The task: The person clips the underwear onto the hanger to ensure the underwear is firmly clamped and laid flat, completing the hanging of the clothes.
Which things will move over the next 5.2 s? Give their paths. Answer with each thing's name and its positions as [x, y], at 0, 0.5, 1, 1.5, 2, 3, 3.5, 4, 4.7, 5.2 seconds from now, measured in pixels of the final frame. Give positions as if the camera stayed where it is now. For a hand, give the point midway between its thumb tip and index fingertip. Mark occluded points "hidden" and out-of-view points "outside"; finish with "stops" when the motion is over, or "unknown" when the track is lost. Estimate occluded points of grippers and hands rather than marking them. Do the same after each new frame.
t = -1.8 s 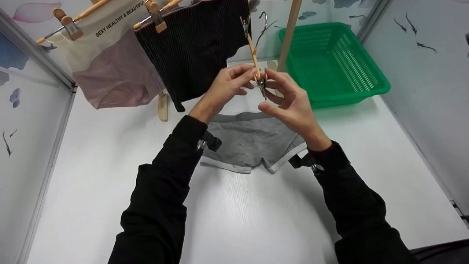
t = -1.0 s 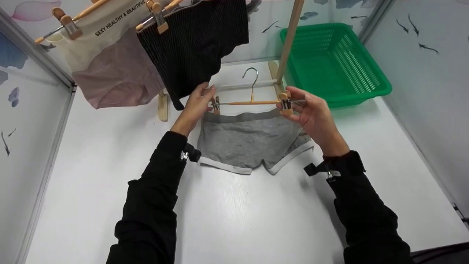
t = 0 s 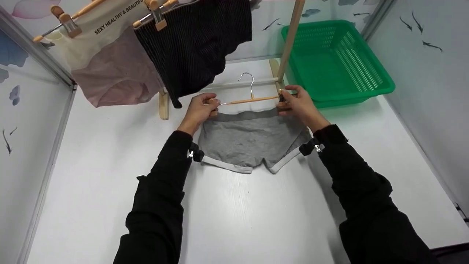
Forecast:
left hand: [221, 100] [224, 100] [225, 105] [221, 102] [220, 106] [215, 116] [216, 117] [220, 109] [223, 108] [221, 111]
right hand: [287, 91] [286, 92] [285, 97] [287, 102] [286, 99] [222, 106] [222, 112] [222, 103] [220, 101] [222, 99]

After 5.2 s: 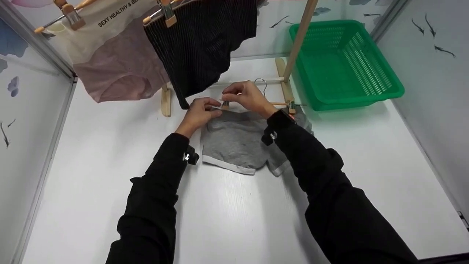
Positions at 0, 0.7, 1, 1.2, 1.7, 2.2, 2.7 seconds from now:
wooden clip hanger: [262, 103] [262, 102] [261, 103] [261, 103] [260, 104] [258, 104] [253, 104]
right hand: [227, 97] [226, 100] [224, 101] [223, 103] [224, 100] [227, 100] [242, 94]

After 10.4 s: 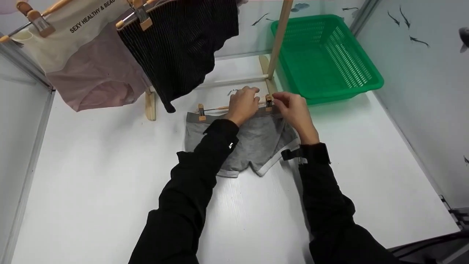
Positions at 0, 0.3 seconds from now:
left hand: [263, 96] [248, 103]
right hand: [277, 99] [267, 104]

